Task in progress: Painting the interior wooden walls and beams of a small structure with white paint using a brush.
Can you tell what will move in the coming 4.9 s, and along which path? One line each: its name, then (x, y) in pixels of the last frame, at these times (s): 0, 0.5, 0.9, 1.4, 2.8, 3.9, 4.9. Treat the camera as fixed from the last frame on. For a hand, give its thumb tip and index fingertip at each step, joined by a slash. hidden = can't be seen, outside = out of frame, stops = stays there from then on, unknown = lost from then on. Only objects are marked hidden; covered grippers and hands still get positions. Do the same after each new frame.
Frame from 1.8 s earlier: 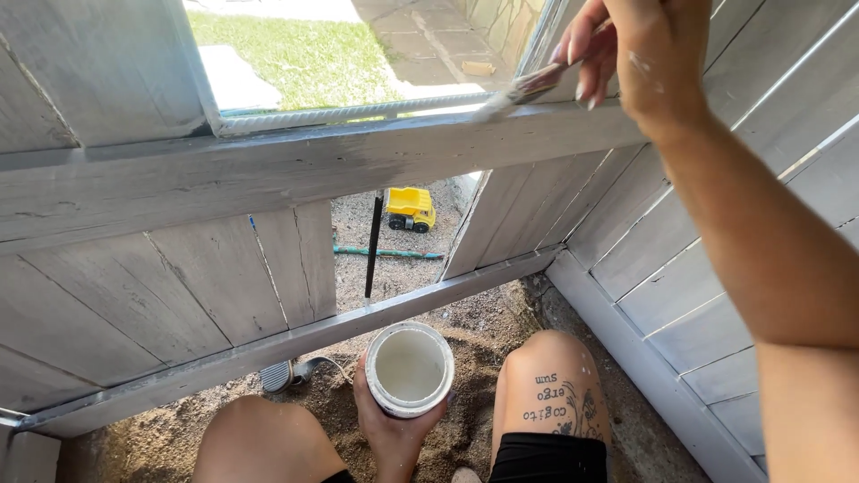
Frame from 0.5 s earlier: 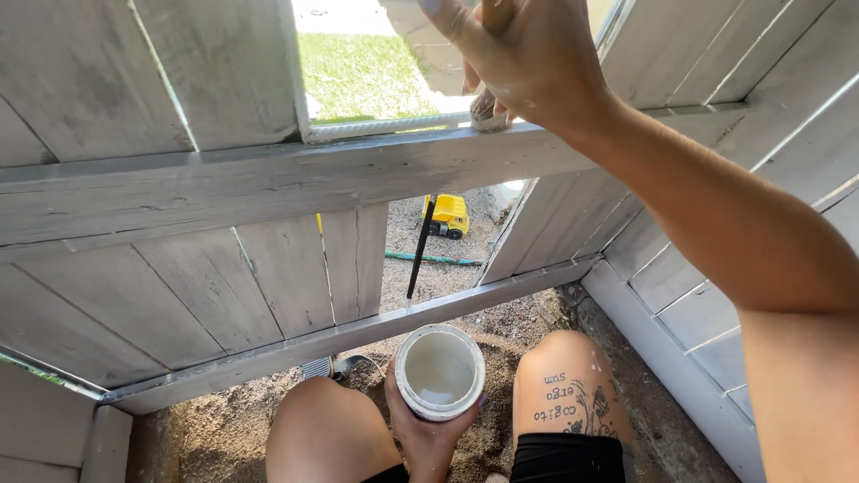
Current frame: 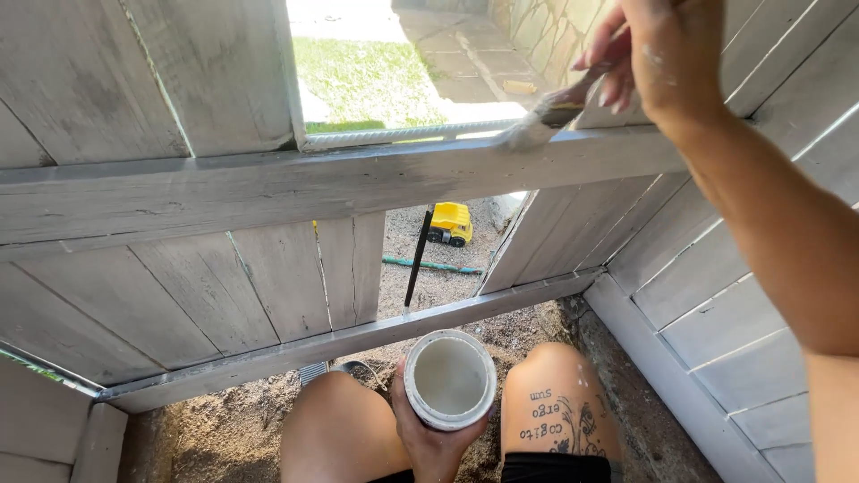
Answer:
white paint can: (450, 380) (499, 384) (480, 375) (437, 328) (432, 348) (430, 356) (403, 345)
paintbrush with red and yellow handle: (584, 87) (515, 75) (666, 72) (560, 217) (542, 372) (480, 365) (473, 240)
left hand: (485, 414)/(405, 363) (541, 417)/(450, 364) (527, 413)/(434, 349) (473, 362)/(396, 305) (460, 373)/(395, 327) (461, 379)/(393, 336) (434, 372)/(361, 329)
right hand: outside/(594, 51) outside/(549, 31) outside/(671, 43) (539, 231)/(539, 222) (585, 378)/(577, 370) (496, 372)/(495, 356) (504, 258)/(509, 232)

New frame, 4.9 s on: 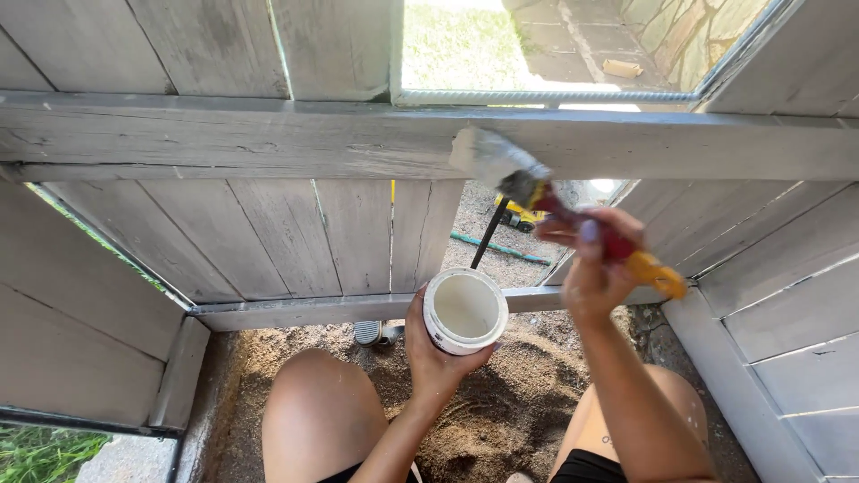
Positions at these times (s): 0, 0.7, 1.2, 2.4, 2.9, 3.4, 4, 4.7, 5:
white paint can: (464, 311) (476, 310) (478, 328) (478, 355) (501, 342) (513, 341) (512, 352) (522, 349) (514, 369)
paintbrush with red and yellow handle: (564, 215) (295, 256) (738, 222) (302, 216) (660, 199) (322, 245) (494, 246) (540, 268) (362, 262)
left hand: (491, 343)/(426, 288) (498, 352)/(442, 296) (501, 363)/(443, 299) (512, 376)/(464, 310) (522, 380)/(470, 308) (535, 390)/(491, 321) (537, 381)/(490, 318) (541, 386)/(493, 314) (544, 387)/(496, 319)
right hand: (596, 239)/(608, 212) (301, 275)/(303, 260) (730, 225)/(734, 214) (297, 243)/(299, 224) (656, 197)/(656, 193) (338, 260)/(330, 246) (490, 273)/(486, 256) (527, 288)/(534, 283) (363, 298)/(371, 277)

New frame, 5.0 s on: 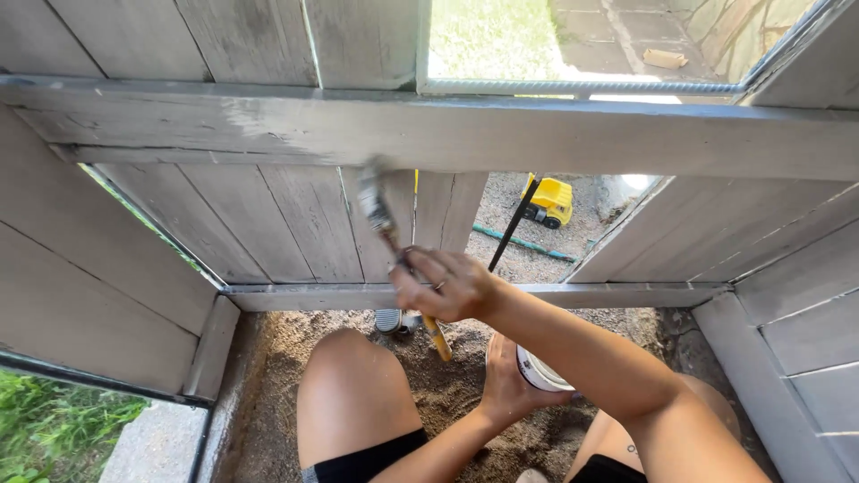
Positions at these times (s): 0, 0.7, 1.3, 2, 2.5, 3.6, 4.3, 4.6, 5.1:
white paint can: (541, 370) (549, 351) (548, 357) (547, 360) (554, 344) (539, 332) (530, 330) stops
paintbrush with red and yellow handle: (400, 255) (832, 238) (606, 200) outside (517, 246) (698, 306) (713, 285) (678, 287) (681, 347)
left hand: (570, 391)/(525, 319) (568, 389)/(521, 314) (569, 395)/(520, 322) (566, 404)/(521, 323) (561, 392)/(518, 332) (559, 377)/(513, 305) (550, 377)/(504, 304) (550, 374)/(504, 303) (563, 372)/(506, 301)
right hand: (399, 288)/(407, 269) (811, 249)/(817, 239) (602, 219)/(603, 200) outside (520, 292)/(528, 274) (707, 318)/(706, 303) (728, 297)/(721, 285) (694, 305)/(687, 288) (715, 361)/(690, 351)

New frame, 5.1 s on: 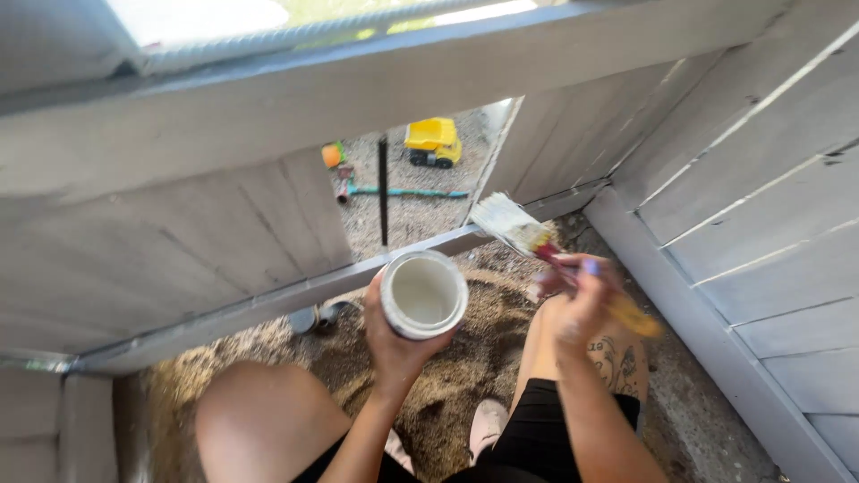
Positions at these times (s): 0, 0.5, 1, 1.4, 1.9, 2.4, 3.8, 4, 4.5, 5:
white paint can: (423, 294) (441, 302) (429, 300) (420, 287) (429, 280) (431, 274) (417, 279) stops
paintbrush with red and yellow handle: (557, 262) (474, 301) (499, 300) (505, 279) (598, 169) (542, 225) (566, 176) (605, 174) (523, 234) (598, 166)
left hand: (463, 321)/(387, 270) (473, 332)/(410, 277) (465, 328)/(392, 278) (464, 309)/(384, 268) (461, 310)/(395, 258) (463, 308)/(392, 256) (450, 316)/(381, 261) (445, 316)/(378, 261) stops
right hand: (586, 266)/(565, 262) (458, 297)/(464, 312) (525, 282)/(505, 296) (542, 271)/(523, 274) (623, 199)/(610, 184) (556, 221)/(544, 218) (593, 203)/(581, 183) (626, 199)/(614, 179) (540, 235)/(527, 227) (625, 187)/(605, 171)

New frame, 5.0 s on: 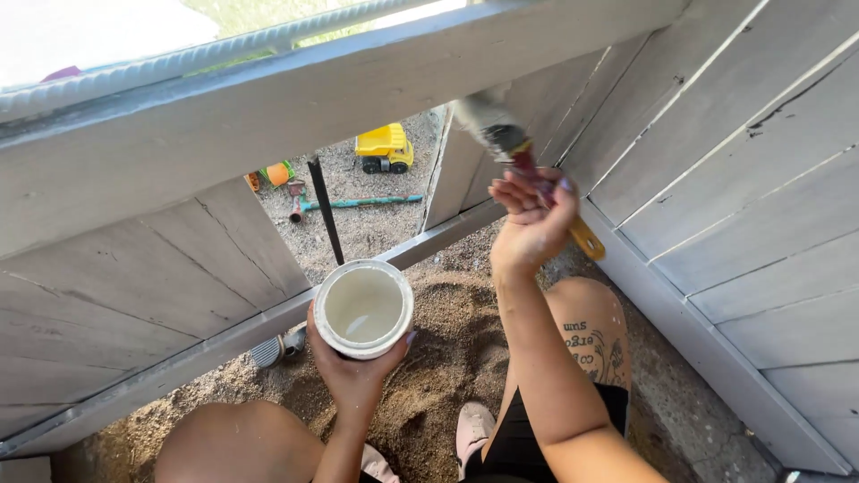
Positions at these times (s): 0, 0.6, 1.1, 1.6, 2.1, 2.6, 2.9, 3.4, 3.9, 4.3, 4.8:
paintbrush with red and yellow handle: (528, 168) (483, 236) (481, 240) (454, 246) (463, 256) (541, 167) (496, 244) (571, 146) (542, 197) (520, 219) (598, 127)
right hand: (557, 185)/(535, 172) (488, 235)/(479, 231) (495, 235)/(483, 232) (464, 236)/(453, 238) (483, 246)/(471, 248) (573, 191)/(554, 176) (511, 241)/(501, 237) (602, 164)/(584, 151) (567, 192)/(549, 186) (538, 220)/(524, 214) (621, 140)/(604, 125)

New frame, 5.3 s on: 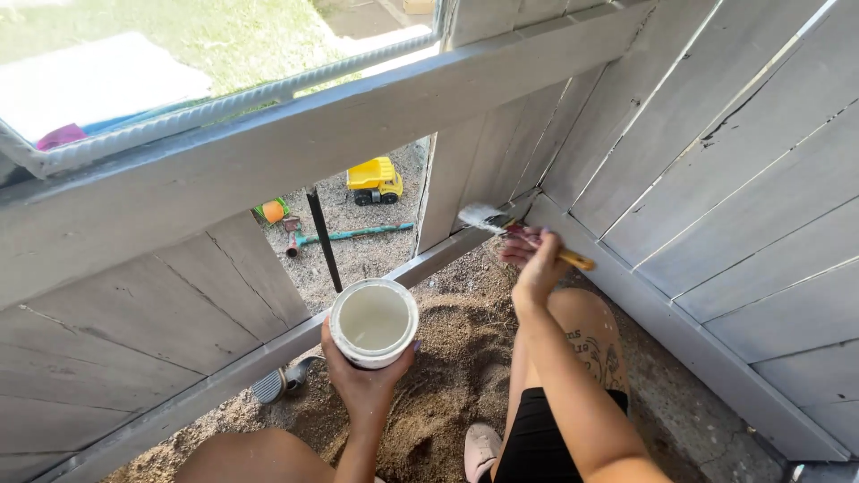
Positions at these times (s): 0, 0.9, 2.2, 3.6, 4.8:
white paint can: (373, 322) (390, 334) (382, 324) (385, 325) (389, 323)
paintbrush with red and yellow handle: (525, 236) (457, 311) (496, 246) (567, 156) (569, 151)
left hand: (410, 351)/(333, 313) (429, 354)/(349, 321) (420, 349)/(340, 314) (421, 354)/(343, 309) (428, 356)/(349, 310)
right hand: (546, 237)/(525, 234) (456, 293)/(444, 317) (510, 244)/(496, 245) (585, 172)/(571, 156) (596, 174)/(578, 157)

